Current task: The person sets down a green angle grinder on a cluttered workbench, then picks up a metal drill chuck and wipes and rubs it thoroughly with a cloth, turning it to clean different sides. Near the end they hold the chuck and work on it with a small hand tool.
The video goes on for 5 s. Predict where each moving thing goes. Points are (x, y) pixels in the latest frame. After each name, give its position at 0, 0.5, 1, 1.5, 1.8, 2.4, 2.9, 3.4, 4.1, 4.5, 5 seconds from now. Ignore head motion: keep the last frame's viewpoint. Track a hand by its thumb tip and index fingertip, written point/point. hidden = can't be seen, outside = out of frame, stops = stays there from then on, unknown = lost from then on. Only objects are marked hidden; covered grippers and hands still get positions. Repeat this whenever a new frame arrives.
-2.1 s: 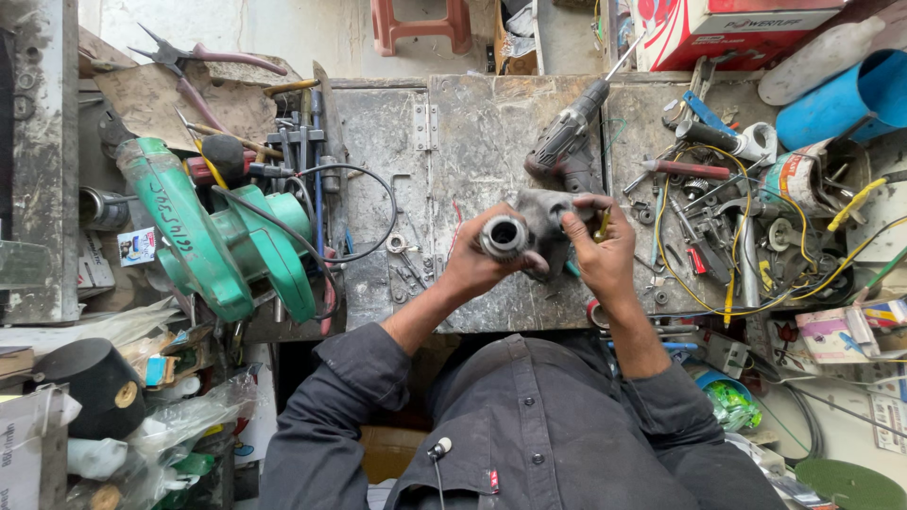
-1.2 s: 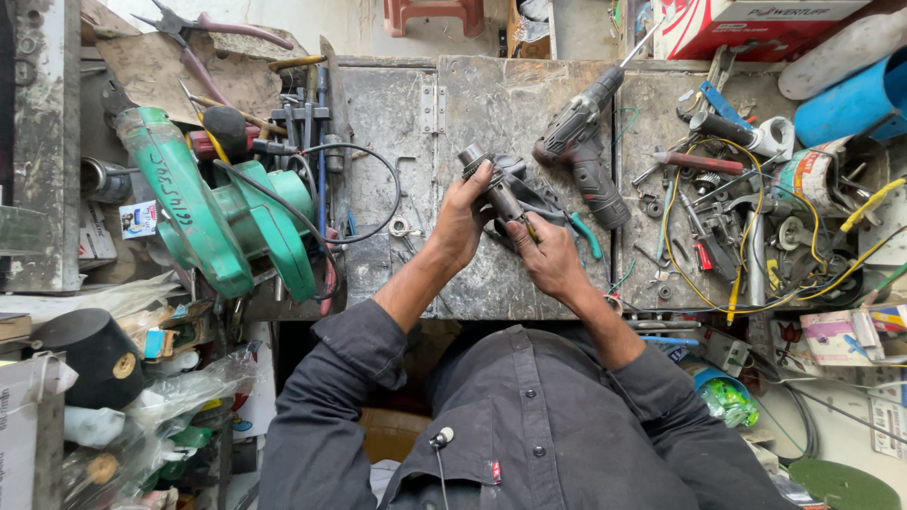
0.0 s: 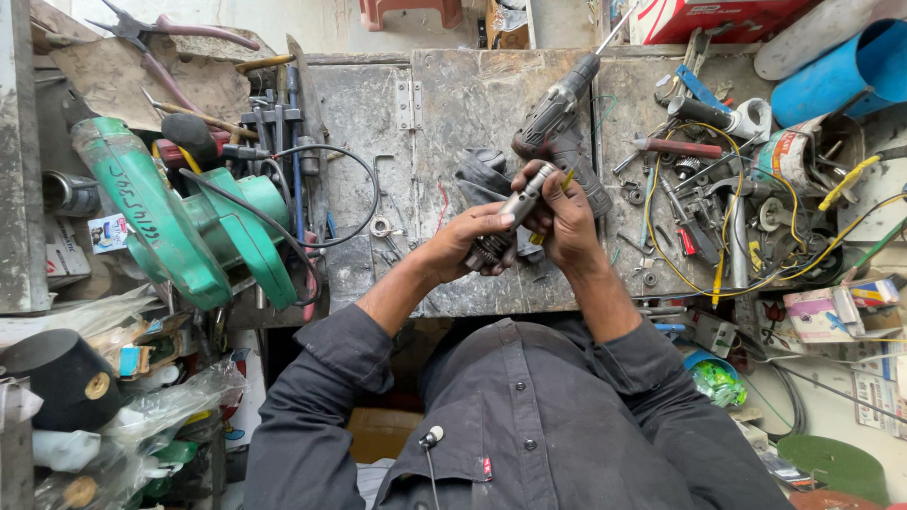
geared steel spindle barrel: (505, 225) (505, 218) (523, 225) (493, 202) (459, 201) (464, 211) (444, 209) stops
short steel chuck sleeve: (540, 180) (540, 173) (569, 162) (561, 178) (557, 189) (556, 189) (537, 194) (537, 193) (508, 213) (505, 218) (500, 232)
yellow-handled screwdriver: (553, 205) (556, 197) (580, 191) (565, 214) (561, 220) (564, 222) (552, 222) (556, 223) (559, 233) (577, 248) (570, 266)
left hand: (508, 216)/(522, 221) (511, 209)/(524, 214) (528, 237)/(537, 207) (501, 222)/(491, 194) (461, 212)/(452, 192) (474, 221)/(463, 190) (512, 221)/(509, 203) (513, 220)/(512, 203) (511, 223)/(517, 195) (514, 226)/(499, 213) (510, 236)/(489, 232)
right hand: (559, 175)/(530, 170) (554, 163)/(533, 163) (599, 139)/(577, 141) (586, 156)/(564, 156) (576, 168)/(551, 169) (584, 173)/(560, 171) (567, 184)/(546, 176) (568, 185)/(550, 176) (557, 204)/(557, 189) (563, 256)/(563, 228) (556, 274)/(554, 250)

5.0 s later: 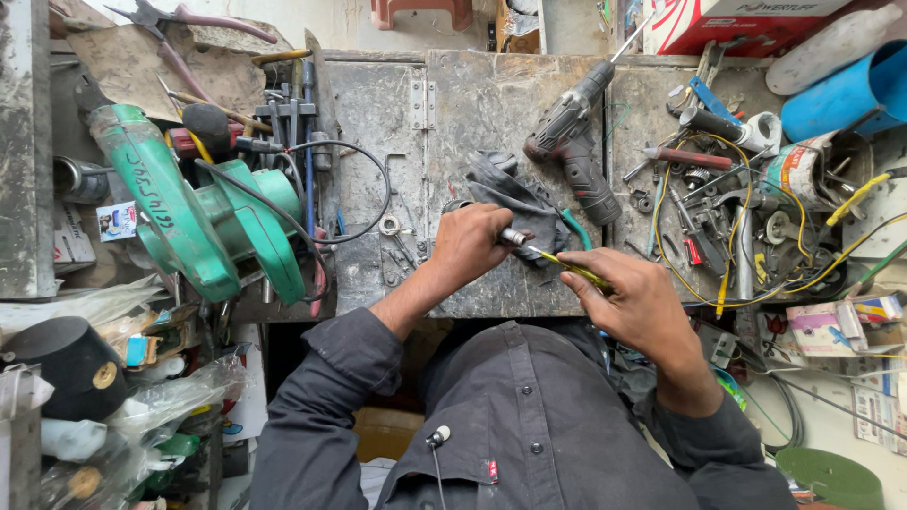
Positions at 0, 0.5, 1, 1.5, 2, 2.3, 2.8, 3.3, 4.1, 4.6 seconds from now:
short steel chuck sleeve: (507, 235) (515, 247) (520, 253) (521, 249) (502, 201) (494, 193) (485, 180) (488, 189) stops
yellow-handled screwdriver: (578, 272) (552, 267) (554, 268) (552, 265) (573, 223) (543, 236) (550, 238) (567, 239) (575, 242) (581, 232)
left hand: (517, 239)/(496, 235) (529, 242)/(501, 244) (531, 243)/(503, 248) (526, 249)/(503, 249) (505, 189)/(516, 205) (480, 179)/(505, 185) (475, 172)/(502, 172) (513, 209)/(508, 189) (519, 222)/(509, 199) (506, 202)/(506, 191)
right hand: (563, 279)/(562, 255) (535, 273)/(534, 251) (534, 272)/(537, 256) (527, 268)/(542, 254) (561, 229)/(564, 223) (504, 238)/(525, 223) (522, 228)/(536, 221) (536, 230)/(545, 224) (539, 235)/(546, 223) (547, 229)/(549, 215)

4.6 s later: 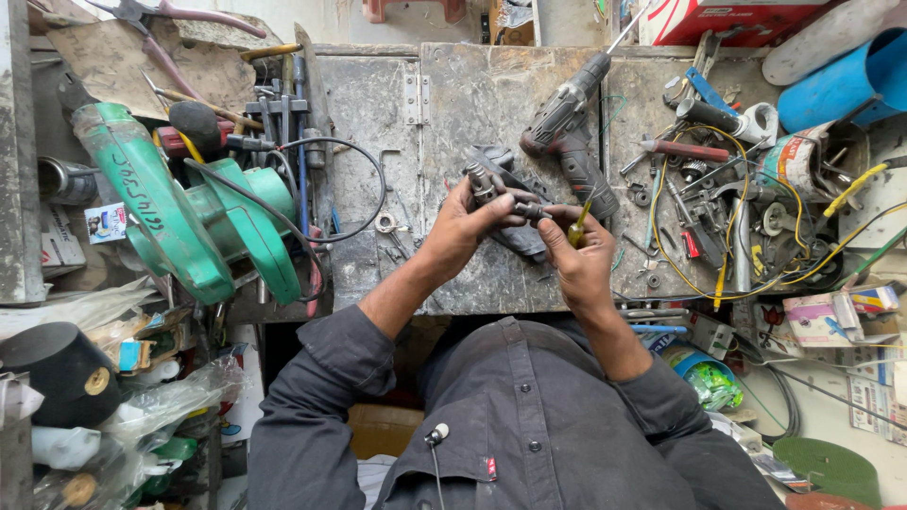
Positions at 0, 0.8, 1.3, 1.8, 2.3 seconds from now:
yellow-handled screwdriver: (578, 227) (542, 229) (551, 214) (542, 238) (535, 230)
left hand: (503, 197)/(502, 186) (476, 171)/(495, 173) (479, 175)/(499, 162) (481, 181)/(480, 165) (486, 185)/(490, 157)
right hand: (544, 224)/(546, 209) (510, 223)/(524, 214) (544, 217)/(536, 198) (528, 237)/(535, 215) (540, 238)/(534, 222)

